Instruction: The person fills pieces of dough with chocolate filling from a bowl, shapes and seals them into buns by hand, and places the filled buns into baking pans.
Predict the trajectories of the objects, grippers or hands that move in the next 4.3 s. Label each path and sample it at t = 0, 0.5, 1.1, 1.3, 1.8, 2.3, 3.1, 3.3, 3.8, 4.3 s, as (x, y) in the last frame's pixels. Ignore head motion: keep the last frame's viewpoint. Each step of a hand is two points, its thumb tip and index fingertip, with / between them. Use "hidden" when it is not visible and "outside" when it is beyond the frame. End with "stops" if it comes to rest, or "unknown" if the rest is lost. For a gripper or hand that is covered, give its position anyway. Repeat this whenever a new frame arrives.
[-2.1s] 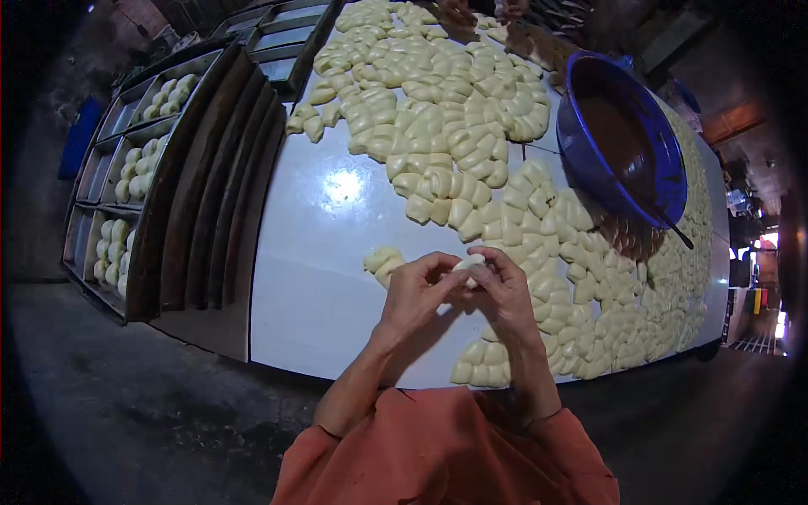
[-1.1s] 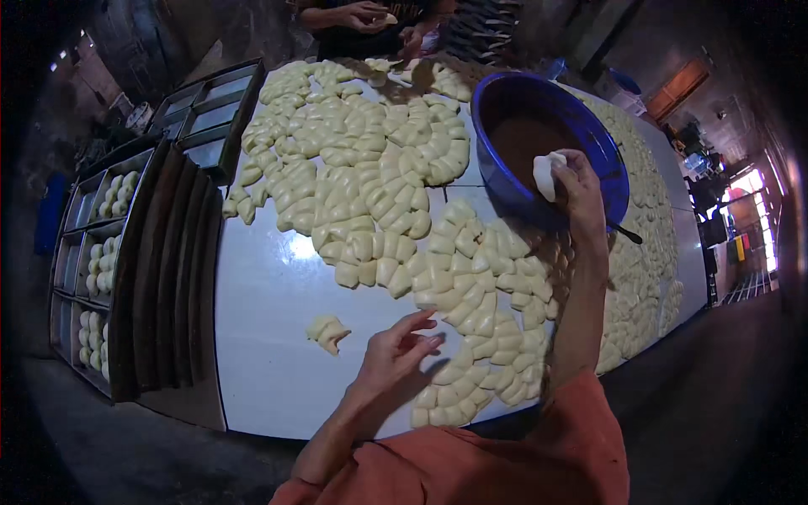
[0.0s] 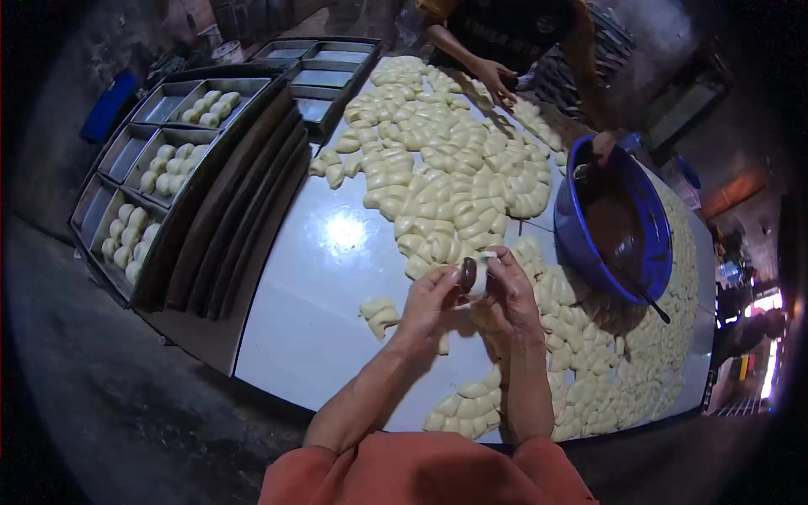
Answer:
pale dough piece: (473, 276) (421, 295) (410, 312) (406, 316) (401, 363) stops
pale dough piece: (384, 319) (384, 319) (384, 319) (384, 319) (384, 319) (409, 311) (433, 302) (427, 312) (464, 316) (610, 238)
left hand: (457, 268)/(467, 270) (418, 269)/(420, 263) (408, 296)/(419, 291) (413, 314)/(419, 310) (356, 337)/(353, 325) (397, 323)/(399, 291) (393, 344)/(369, 286) (424, 329)/(416, 299) (486, 334)/(464, 274) (481, 337)/(480, 309)
right hand: (491, 259)/(487, 246) (423, 282)/(421, 272) (414, 296)/(421, 295) (414, 295)/(422, 305) (402, 364)/(410, 346) (416, 306)/(407, 299) (444, 304)/(433, 287) (427, 316)/(422, 304) (470, 317)/(467, 302) (617, 228)/(613, 227)

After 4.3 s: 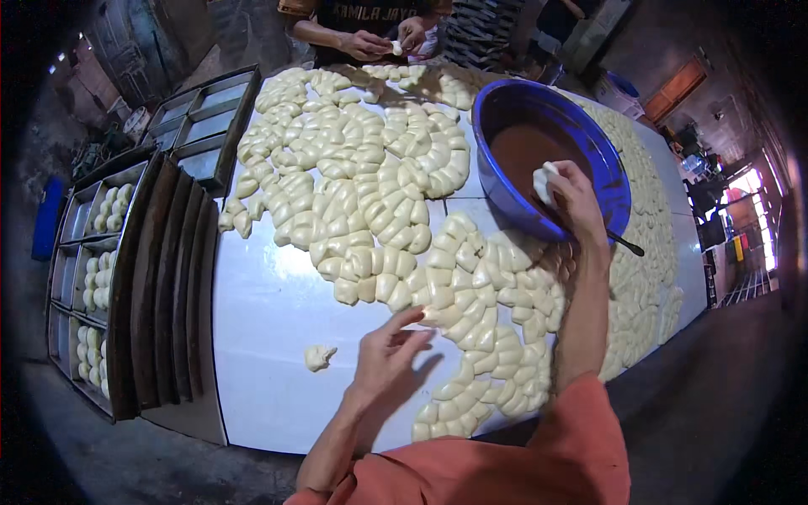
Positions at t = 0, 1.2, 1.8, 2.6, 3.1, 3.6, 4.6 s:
pale dough piece: (545, 183) (360, 292) (352, 310) (361, 338) (369, 369) (367, 369) (361, 371)
left hand: (431, 339)/(422, 309) (354, 299)/(357, 287) (342, 300)/(350, 291) (332, 316)/(346, 303) (294, 321)/(302, 306) (309, 305)/(329, 290) (323, 355)/(316, 345)
right hand: (550, 170)/(545, 169) (366, 319)/(359, 278) (357, 324)/(352, 311) (371, 341)/(368, 325) (375, 365)/(376, 354) (365, 360)/(360, 327) (395, 334)/(395, 310)

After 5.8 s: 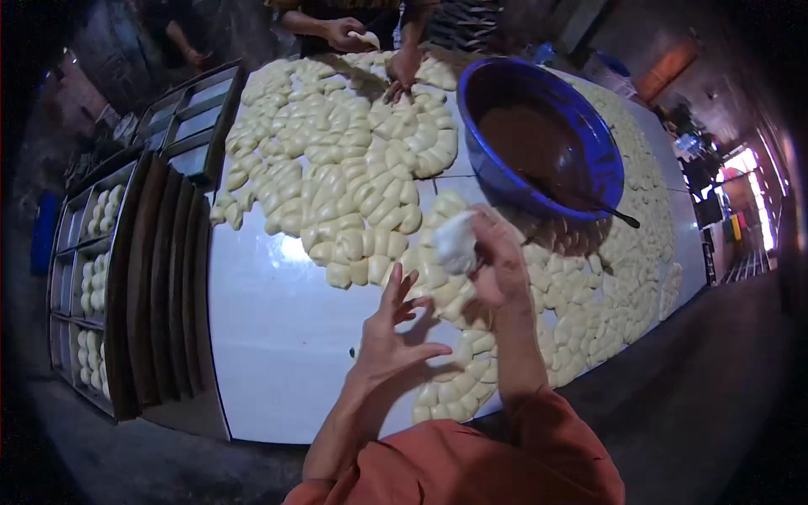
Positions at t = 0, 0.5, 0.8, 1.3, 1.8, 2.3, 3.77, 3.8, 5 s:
pale dough piece: (367, 370) (367, 370) (367, 370) (367, 370) (367, 370) (367, 370) (331, 363) (331, 363) hidden
pale dough piece: (359, 353) (359, 353) (359, 353) (359, 353) (359, 353) (359, 353) (326, 354) (328, 354) hidden
pale dough piece: (456, 242) (510, 187) (532, 165) (377, 275) (359, 306) (353, 309) (333, 338) (333, 338) (110, 169)
left hand: (446, 341)/(405, 268) (381, 334)/(373, 312) (395, 319)/(390, 294) (360, 270)/(374, 264) (350, 285)/(356, 276) (351, 303)/(357, 290) (355, 364)/(301, 331) (355, 366)/(302, 331) (122, 176)/(112, 176)
right hand: (473, 223)/(466, 214) (506, 181)/(505, 181) (533, 148)/(527, 152) (399, 269)/(390, 245) (362, 298)/(359, 285) (368, 296)/(372, 281) (345, 333)/(341, 320) (344, 335)/(340, 319) (121, 169)/(118, 145)

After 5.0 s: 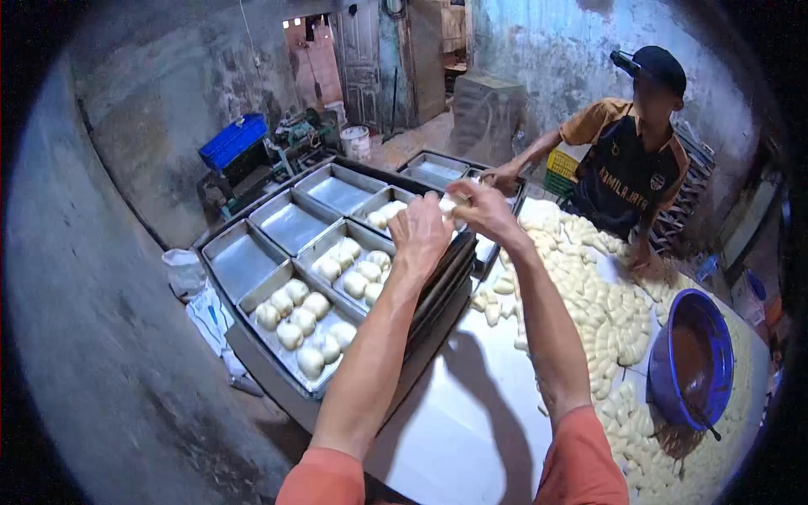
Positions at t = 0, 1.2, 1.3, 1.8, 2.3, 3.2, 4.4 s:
small dough lump: hidden (547, 457) (548, 460) (508, 430) stops
pale dough piece: hidden hidden hidden hidden (594, 404) (605, 415) (678, 382)
left hand: (449, 216)/(432, 204) (509, 415)/(509, 384) (513, 453)/(514, 425) (494, 436)/(502, 412) (577, 408)/(587, 388) (595, 414)/(593, 406) (597, 442)/(594, 432)
right hand: (453, 210)/(452, 186) (541, 465)/(549, 450) (540, 463)/(545, 453) (589, 414)/(593, 409) (596, 404)/(594, 403) (607, 417)/(610, 408) (675, 373)/(672, 376)

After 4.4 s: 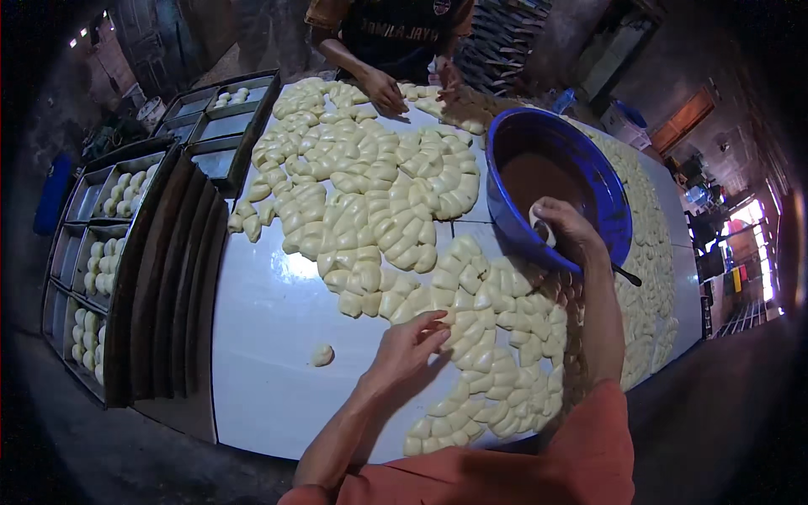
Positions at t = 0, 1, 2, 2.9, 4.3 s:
pale dough piece: (543, 223) (367, 323) (361, 373) hidden (362, 381)
pale dough piece: hidden hidden hidden (445, 270) (549, 209)
left hand: (445, 330)/(442, 315) (366, 301)/(367, 287) (356, 360)/(365, 359) (405, 300)/(393, 272) (455, 327)/(450, 299)
right hand: (533, 213)/(531, 217) (371, 308)/(367, 302) (368, 372)/(373, 356) (447, 274)/(454, 256) (561, 190)/(557, 188)

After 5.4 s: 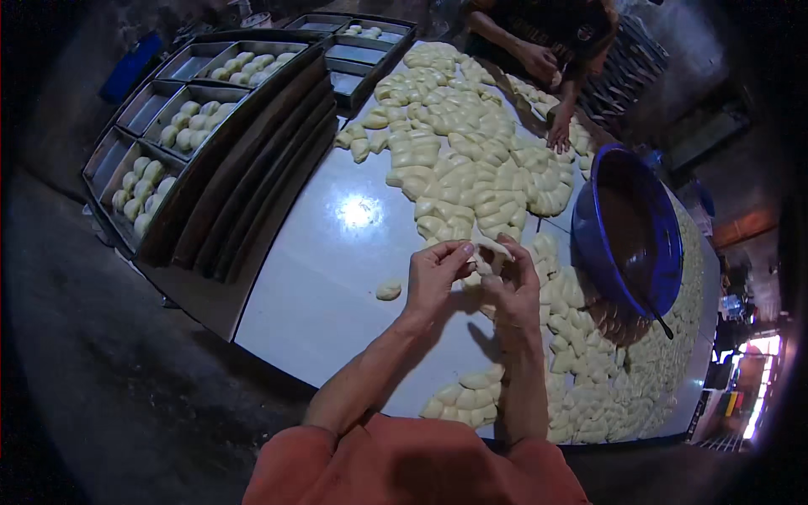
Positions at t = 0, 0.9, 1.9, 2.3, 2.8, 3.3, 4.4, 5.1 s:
pale dough piece: (489, 256) (467, 271) (419, 319) hidden hidden hidden (424, 310) (424, 310)
pale dough piece: hidden hidden hidden hidden (501, 281) (545, 299) (523, 290) hidden
left hand: (469, 244)/(473, 244) (457, 267)/(460, 257) (422, 332)/(415, 307) (437, 310)/(431, 284) (480, 282)/(486, 268) (479, 289)/(483, 261) (537, 309)/(529, 251) (515, 320)/(517, 295)
right hand: (487, 270)/(500, 241) (476, 269)/(480, 254) (434, 318)/(433, 306) (471, 288)/(483, 272) (496, 280)/(501, 271) (563, 295)/(558, 280) (532, 289)/(531, 275) (585, 261)/(582, 257)

